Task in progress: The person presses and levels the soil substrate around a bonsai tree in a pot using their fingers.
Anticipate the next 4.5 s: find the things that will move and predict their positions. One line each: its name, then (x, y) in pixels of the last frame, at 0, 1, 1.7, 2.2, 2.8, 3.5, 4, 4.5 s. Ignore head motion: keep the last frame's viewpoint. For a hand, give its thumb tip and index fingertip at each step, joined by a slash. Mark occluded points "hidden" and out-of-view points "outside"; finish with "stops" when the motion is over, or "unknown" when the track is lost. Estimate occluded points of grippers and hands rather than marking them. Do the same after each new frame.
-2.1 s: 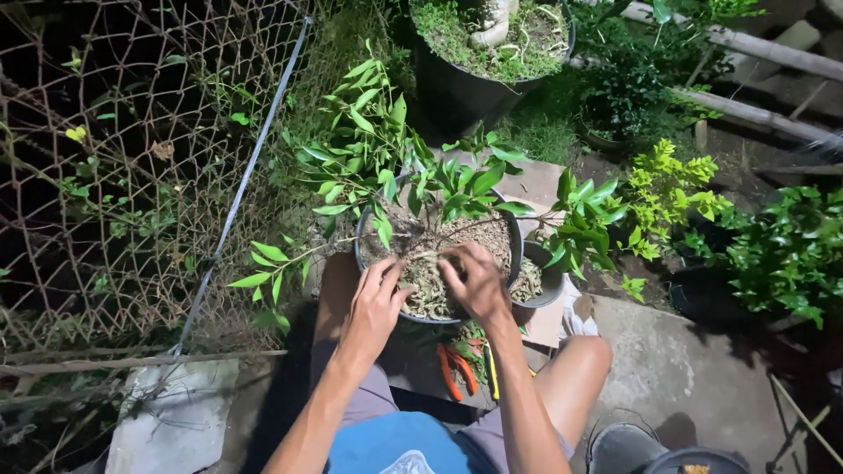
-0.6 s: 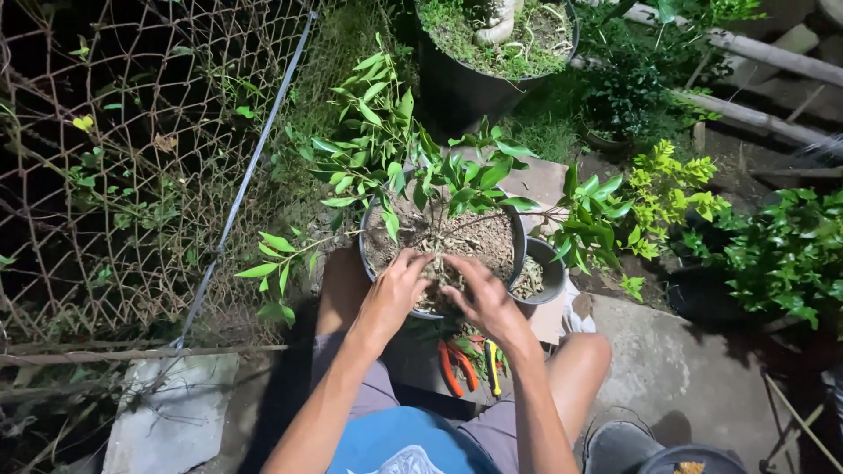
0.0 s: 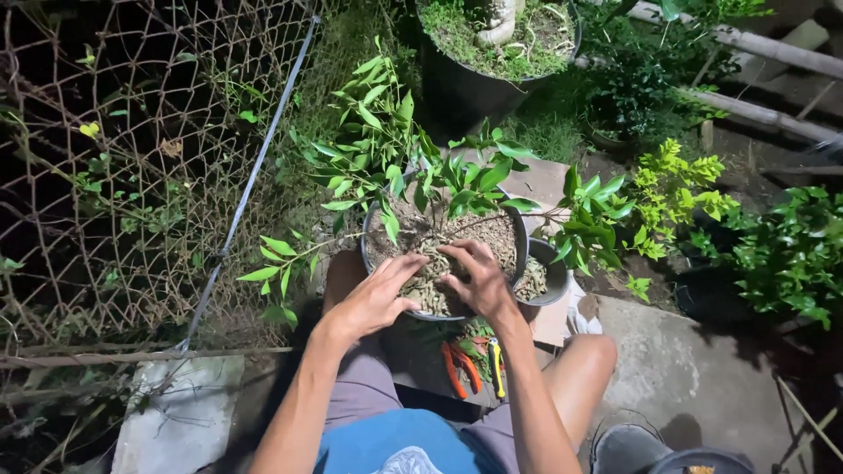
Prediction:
left hand: (418, 305)/(422, 264) (444, 259)/(444, 248) (445, 271)/(440, 267) (443, 260)/(435, 257) (438, 262)/(435, 257) (440, 261)/(434, 258) (430, 303)/(414, 258) (436, 283)/(440, 256)
right hand: (439, 278)/(439, 248) (460, 256)/(452, 244) (449, 261)/(448, 244) (452, 257)/(451, 251) (457, 260)/(450, 246) (450, 295)/(457, 245) (463, 281)/(475, 244) (454, 286)/(450, 248)

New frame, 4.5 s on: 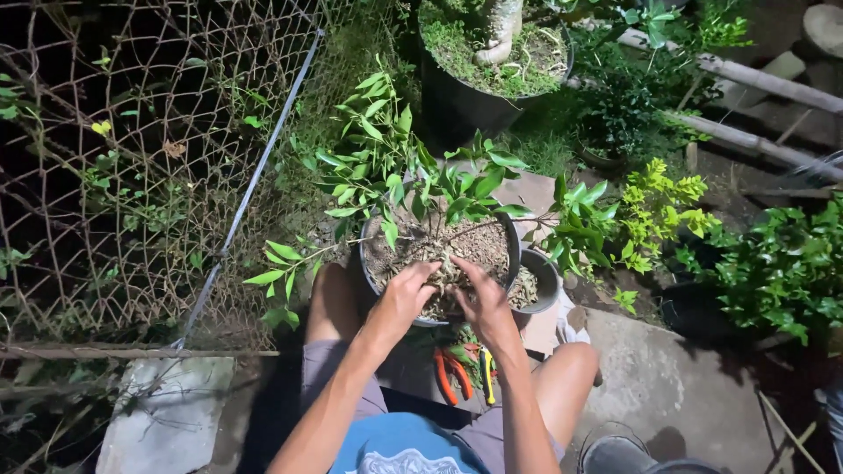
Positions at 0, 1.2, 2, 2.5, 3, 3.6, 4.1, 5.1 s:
left hand: (437, 289)/(442, 263) (422, 278)/(424, 266) (440, 310)/(439, 260) (440, 280)/(435, 255) (437, 304)/(435, 262) (436, 277)/(435, 260) (437, 254)/(437, 248) (441, 260)/(439, 257)
right hand: (454, 292)/(451, 255) (464, 282)/(457, 260) (450, 308)/(453, 264) (463, 277)/(469, 254) (445, 312)/(454, 261) (462, 279)/(455, 266) (466, 265)/(453, 241) (457, 296)/(456, 269)

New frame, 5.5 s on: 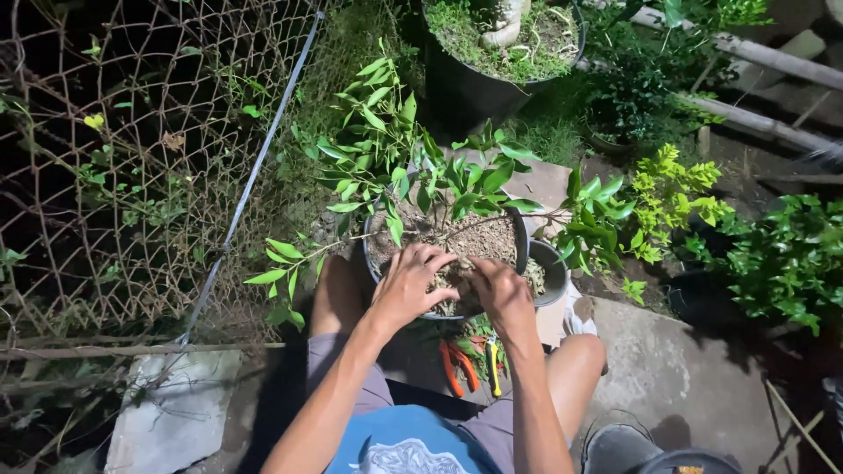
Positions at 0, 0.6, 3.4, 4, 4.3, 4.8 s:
left hand: (457, 295)/(455, 256) (451, 272)/(449, 256) (443, 269)/(439, 262) (443, 269)/(440, 263) (444, 271)/(441, 266) (441, 268)/(443, 256)
right hand: (471, 278)/(470, 262) (464, 281)/(464, 273) (508, 242)/(499, 237) (483, 258)/(490, 264) (492, 279)/(480, 260) (457, 297)/(452, 266)

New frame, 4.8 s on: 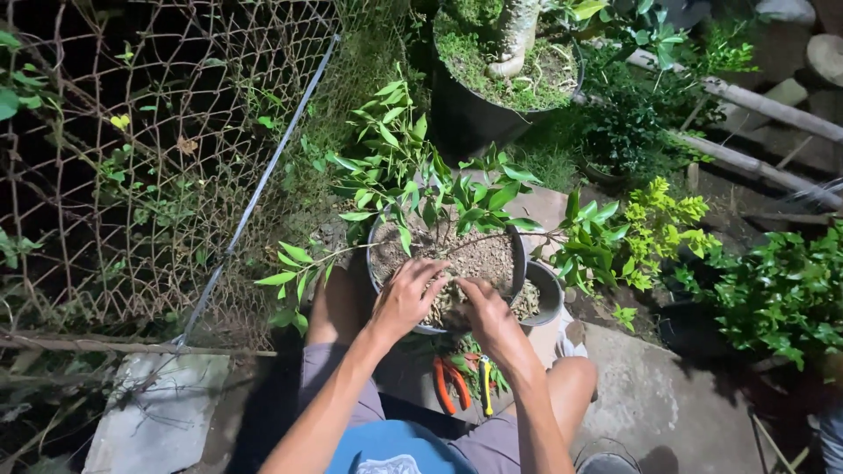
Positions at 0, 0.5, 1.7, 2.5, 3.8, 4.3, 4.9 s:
coarse pale soil substrate: (447, 296) (434, 292) (440, 288) (427, 298) (436, 297) (427, 294) (441, 299)
left hand: (446, 278)/(447, 267) (423, 311)/(419, 277) (428, 293)/(416, 263) (414, 296)/(409, 278) (417, 283)/(426, 272) (392, 286)/(402, 280) (436, 304)/(432, 283)
right hand: (459, 308)/(455, 277) (453, 330)/(451, 280) (464, 292)/(463, 263) (450, 294)/(442, 282) (477, 270)/(489, 270) (488, 255)/(489, 237) (456, 310)/(454, 284)

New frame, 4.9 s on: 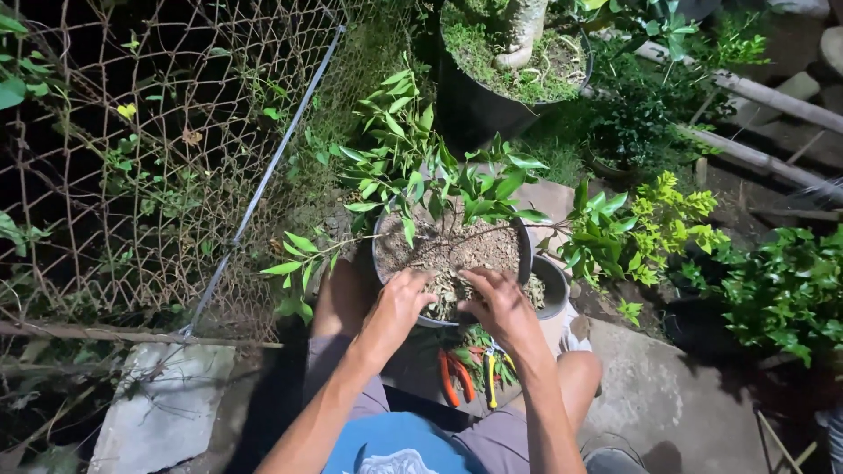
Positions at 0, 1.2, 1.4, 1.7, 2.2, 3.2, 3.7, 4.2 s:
left hand: (440, 296)/(436, 276) (438, 303)/(444, 264) (446, 292)/(451, 257) (442, 288)/(445, 270) (450, 297)/(448, 264) (451, 281)/(453, 260) (447, 269)/(451, 259) (442, 267)/(446, 260)
right hand: (460, 302)/(458, 277) (458, 305)/(463, 263) (460, 291)/(458, 260) (464, 283)/(461, 266) (463, 281)/(458, 271) (463, 283)/(459, 264) (478, 281)/(478, 263) (476, 286)/(470, 268)

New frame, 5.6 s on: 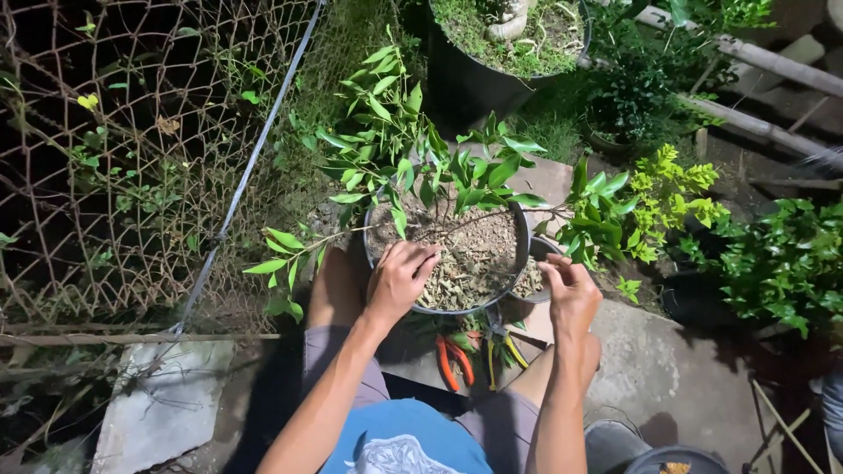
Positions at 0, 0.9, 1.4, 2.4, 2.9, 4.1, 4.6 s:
coarse pale soil substrate: (454, 276) (445, 279) (436, 276) (434, 272) stops
left hand: (438, 257)/(440, 248) (445, 267)/(443, 246) (433, 261)/(435, 246) (420, 261)/(425, 255) (408, 238)/(413, 228) (395, 204)/(402, 194) (391, 240)/(395, 234)
right hand: (538, 264)/(547, 262) (453, 265)/(457, 247) (453, 250)/(442, 240) (456, 249)/(447, 241) (464, 246)/(454, 248) (480, 232)/(465, 231) (473, 276)/(450, 255)

